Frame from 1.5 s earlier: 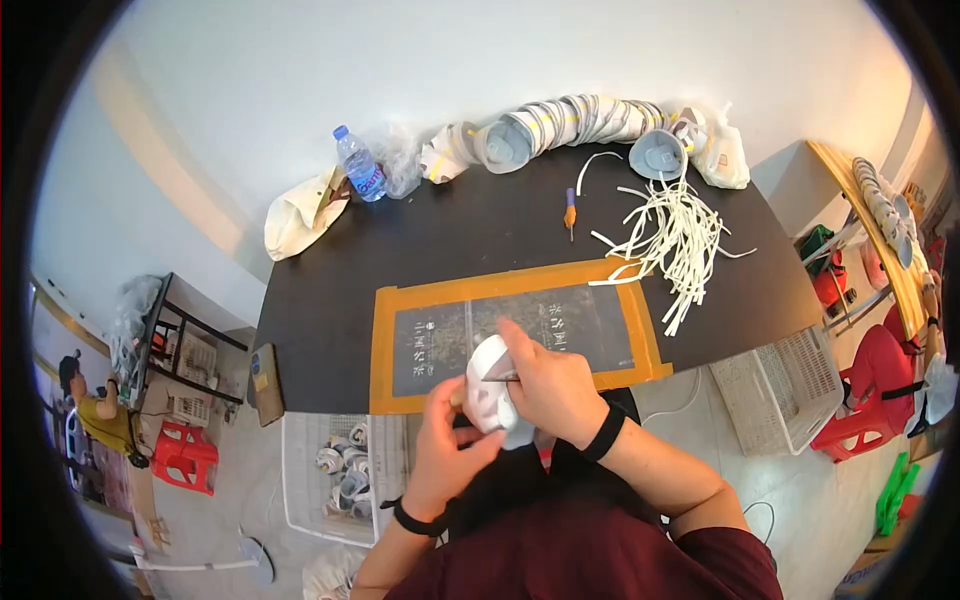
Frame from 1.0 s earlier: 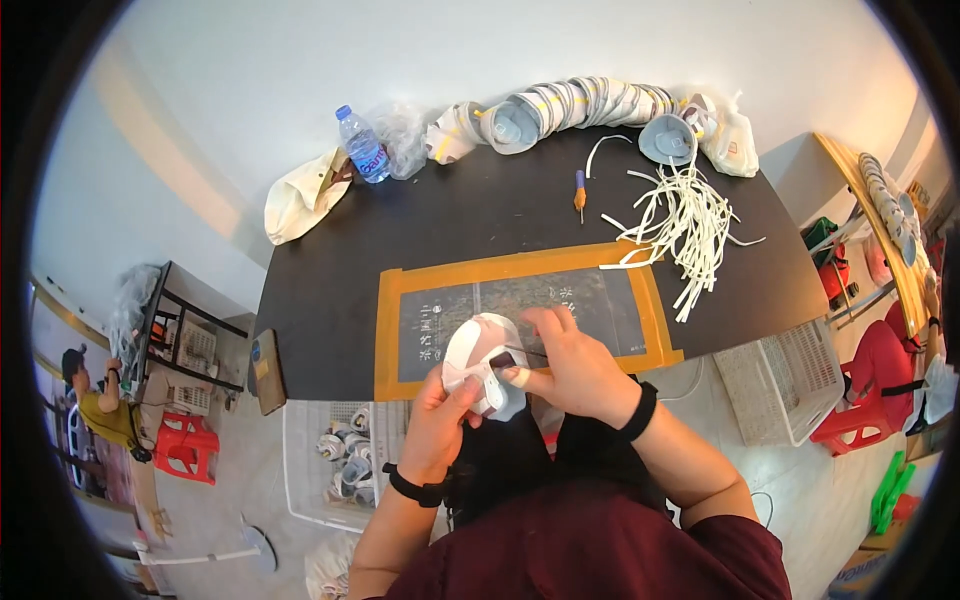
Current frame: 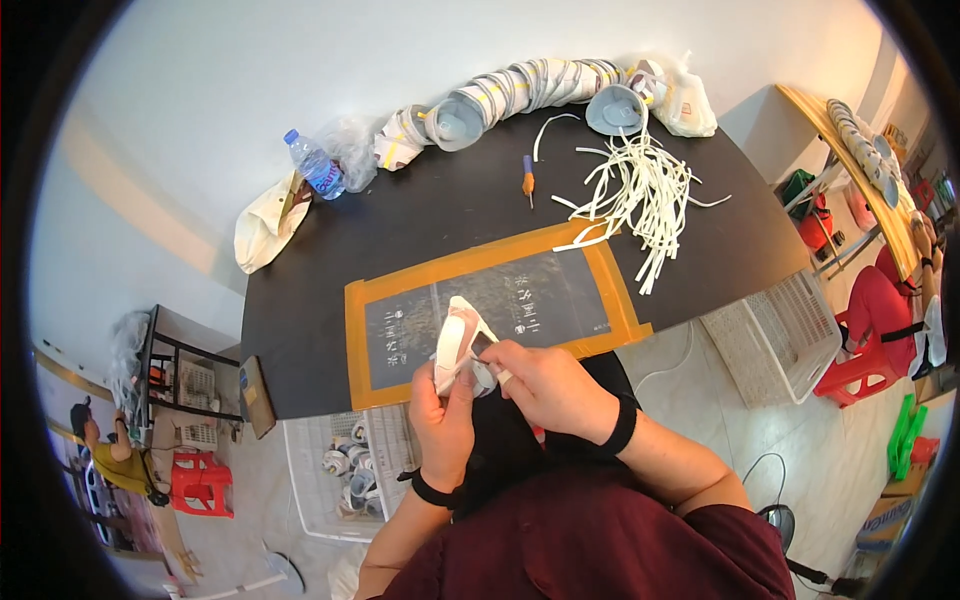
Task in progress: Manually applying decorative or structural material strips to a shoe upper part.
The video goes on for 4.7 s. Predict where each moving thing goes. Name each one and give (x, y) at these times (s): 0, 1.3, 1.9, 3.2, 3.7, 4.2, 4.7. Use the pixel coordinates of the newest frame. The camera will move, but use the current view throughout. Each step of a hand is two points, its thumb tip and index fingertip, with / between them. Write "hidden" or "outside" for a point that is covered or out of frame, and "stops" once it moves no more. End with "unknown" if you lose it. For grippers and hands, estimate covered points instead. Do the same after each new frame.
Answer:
white lace strip: hidden hidden (566, 253) (604, 253) (500, 345) (488, 354) (478, 354)
green-handled hook needle: (483, 360) (611, 250) (564, 262) (538, 286) (516, 322) (501, 324) (499, 326)
left hand: (464, 375)/(456, 362) (430, 364)/(430, 344) (452, 357)/(454, 334) (453, 350)/(456, 327) (460, 353)/(462, 338) (472, 360)/(470, 343) (473, 363)/(466, 347)
right hand: (504, 372)/(491, 359) (618, 258)/(616, 254) (581, 264)/(579, 257) (560, 287)/(556, 274) (511, 330)/(513, 333) (498, 338)/(498, 339) (494, 342)/(496, 339)

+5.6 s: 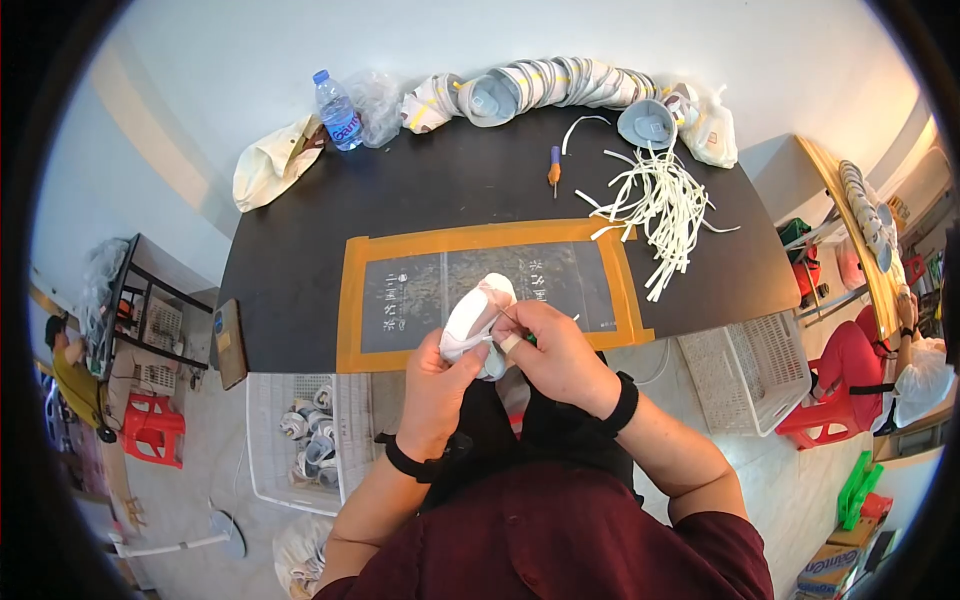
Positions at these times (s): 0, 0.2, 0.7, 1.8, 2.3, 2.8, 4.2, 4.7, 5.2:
white and pink shoe upper: (478, 322) (477, 321) (465, 314) (464, 316) (455, 305) (453, 315) (448, 311) (461, 318) (449, 327)
white lace strip: (483, 340) (482, 339) (482, 327) (479, 325) (567, 314) hidden (533, 288) (464, 313) (455, 329)
green-handled hook needle: (509, 318) (506, 315) (482, 343) (476, 330) hidden hidden hidden (469, 288) (496, 308)
left hand: (482, 351)/(477, 330) (480, 348)/(476, 330) (466, 340)/(461, 323) (465, 340)/(464, 324) (447, 321)/(450, 329) (449, 327)/(452, 325) (449, 323)/(452, 323) (448, 321)/(452, 314) (431, 329)/(435, 318)
right hand: (500, 336)/(503, 332) (500, 335)/(502, 329) (500, 351)/(498, 346) (510, 351)/(489, 334) (466, 330)/(465, 324) (461, 321)/(462, 314) (450, 315)/(447, 299) (479, 296)/(483, 293) (480, 326)/(478, 318)

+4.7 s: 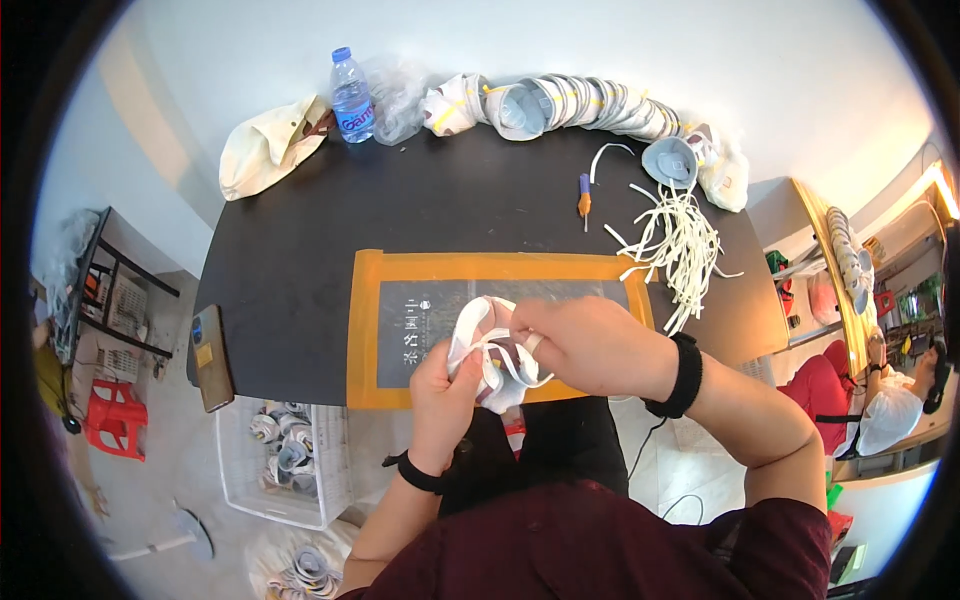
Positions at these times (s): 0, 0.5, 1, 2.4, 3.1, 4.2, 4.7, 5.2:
white and pink shoe upper: (489, 351) (483, 365) (486, 371) (466, 378) (465, 387) (475, 366) stops
white lace strip: (499, 351) (492, 369) (493, 377) (469, 379) (461, 380) (468, 377) (476, 388) (465, 387)
green-handled hook needle: (514, 330) (539, 351) (524, 372) (564, 346) (545, 346) (496, 383) (496, 389) hidden
left hand: (476, 355)/(478, 345) (466, 368)/(466, 353) (474, 376)/(476, 355) (437, 379)/(441, 361) (413, 375)/(438, 361) (453, 380)/(456, 353) (467, 380)/(475, 358) (463, 378)/(468, 352)
right hand: (528, 340)/(527, 334) (523, 370)/(519, 360) (509, 383)/(496, 365) (554, 364)/(537, 350) (528, 366)/(516, 368) (521, 393)/(509, 366) (509, 389)/(505, 377) (503, 391)/(506, 378)

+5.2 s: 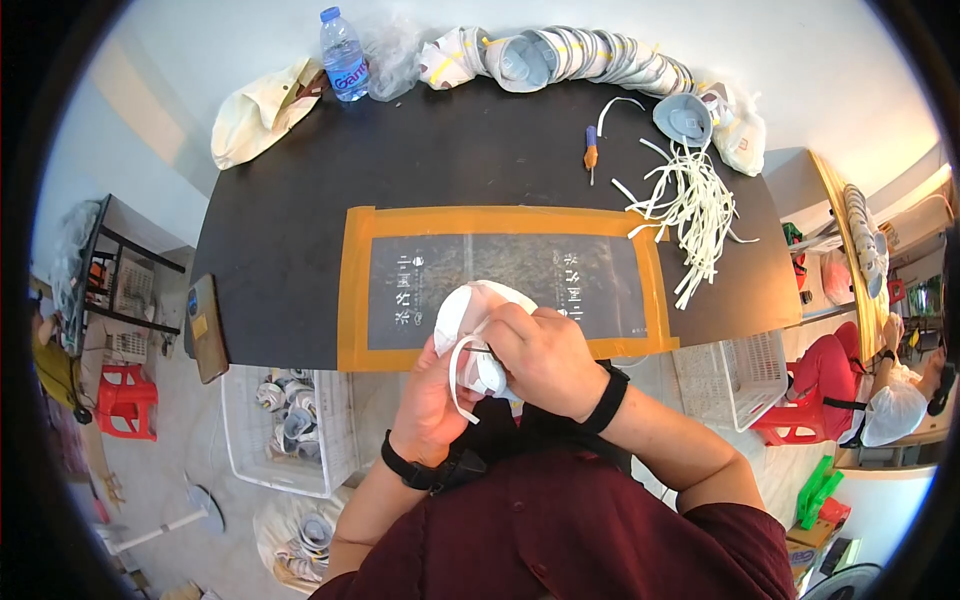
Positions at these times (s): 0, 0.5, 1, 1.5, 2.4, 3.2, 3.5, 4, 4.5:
white and pink shoe upper: (475, 333) (478, 340) (474, 343) (477, 343) (460, 378) (450, 357) (469, 385) (456, 316) (485, 332)
white lace strip: (459, 349) (468, 346) (463, 346) (460, 345) (490, 390) (484, 361) (495, 397) (518, 313) (498, 354)
green-handled hook needle: hidden hidden hidden hidden (576, 368) (579, 362) (572, 326) (553, 260) hidden
left hand: (457, 340)/(464, 312) (444, 351)/(449, 320) (430, 349)/(443, 323) (431, 347)/(443, 318) (426, 374)/(429, 354) (398, 336)/(412, 315) (422, 350)/(437, 335) (475, 397)/(458, 310) (456, 343)/(465, 307)
right hand: (500, 354)/(502, 341) (543, 324)/(548, 327) (539, 328)/(542, 342) (574, 328)/(568, 330) (551, 386)/(547, 384) (563, 375)/(546, 373) (543, 338)/(535, 332) (529, 271)/(506, 278) (551, 347)/(541, 329)

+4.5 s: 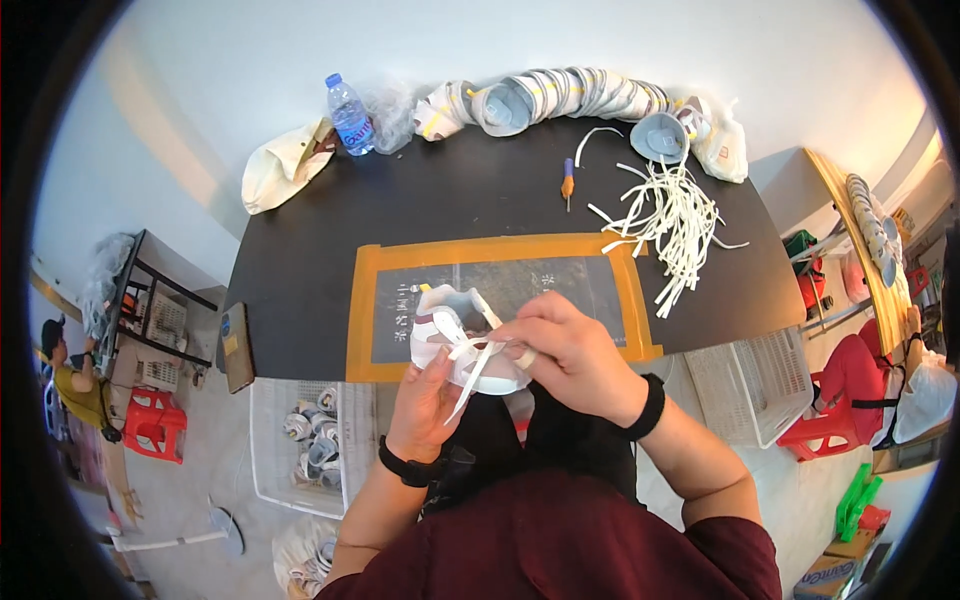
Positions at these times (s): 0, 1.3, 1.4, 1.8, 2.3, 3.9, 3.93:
white and pink shoe upper: (463, 340) (484, 326) (486, 327) (481, 329) (483, 333) stops
white lace strip: (475, 360) (493, 337) (494, 339) (490, 340) (492, 341) stops
left hand: (441, 352)/(451, 323) (481, 343)/(475, 309) (484, 348)/(478, 312) (485, 352)/(477, 317) (481, 350)/(476, 317) (492, 362)/(482, 325) (490, 362)/(481, 326)

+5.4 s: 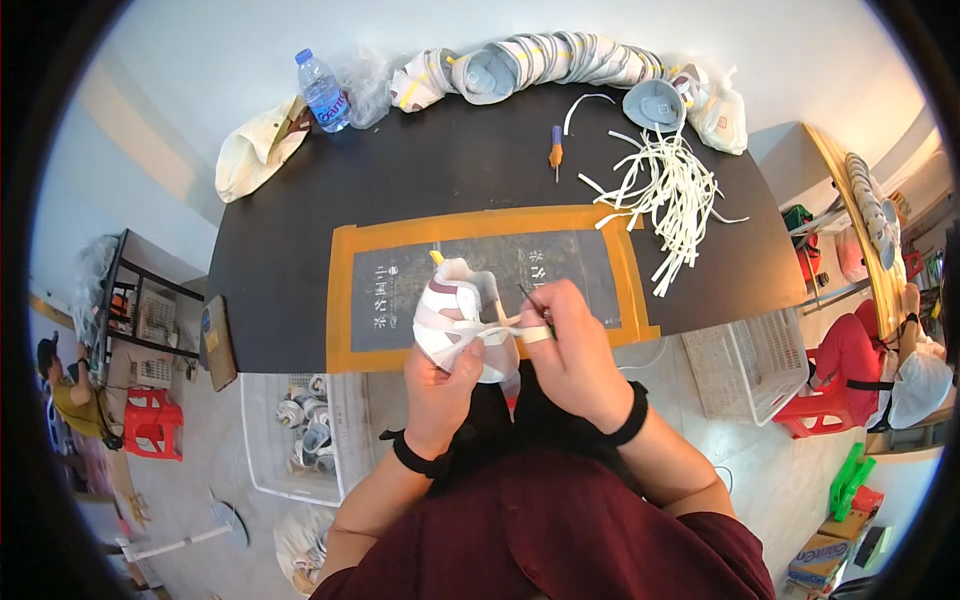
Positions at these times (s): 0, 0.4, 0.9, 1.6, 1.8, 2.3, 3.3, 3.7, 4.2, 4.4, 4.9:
white and pink shoe upper: (462, 319) (447, 297) (447, 297) (447, 288) (451, 292) (462, 288) (454, 282) (444, 288) (437, 289) stops
white lace strip: (490, 328) (485, 303) (485, 304) (506, 291) (507, 295) (475, 316) (469, 309) (458, 303) (453, 305) stops
green-handled hook needle: (534, 306) (492, 327) (487, 327) (480, 314) (479, 311) (475, 303) (467, 300) (462, 300) (458, 304) stops
left hand: (477, 346)/(466, 314) (466, 324)/(459, 302) (468, 326)/(462, 305) (459, 323)/(457, 300) (462, 331)/(460, 308) (464, 319)/(468, 308) (456, 311)/(461, 298) (443, 305)/(444, 282) (444, 307)/(436, 277) stops
right hand: (526, 321)/(530, 310) (505, 335)/(497, 328) (507, 338)/(495, 326) (491, 337)/(484, 322) (486, 331)/(477, 315) (473, 312)/(472, 298) (479, 306)/(478, 307) (482, 303)/(468, 295) (478, 315)/(460, 303) stops

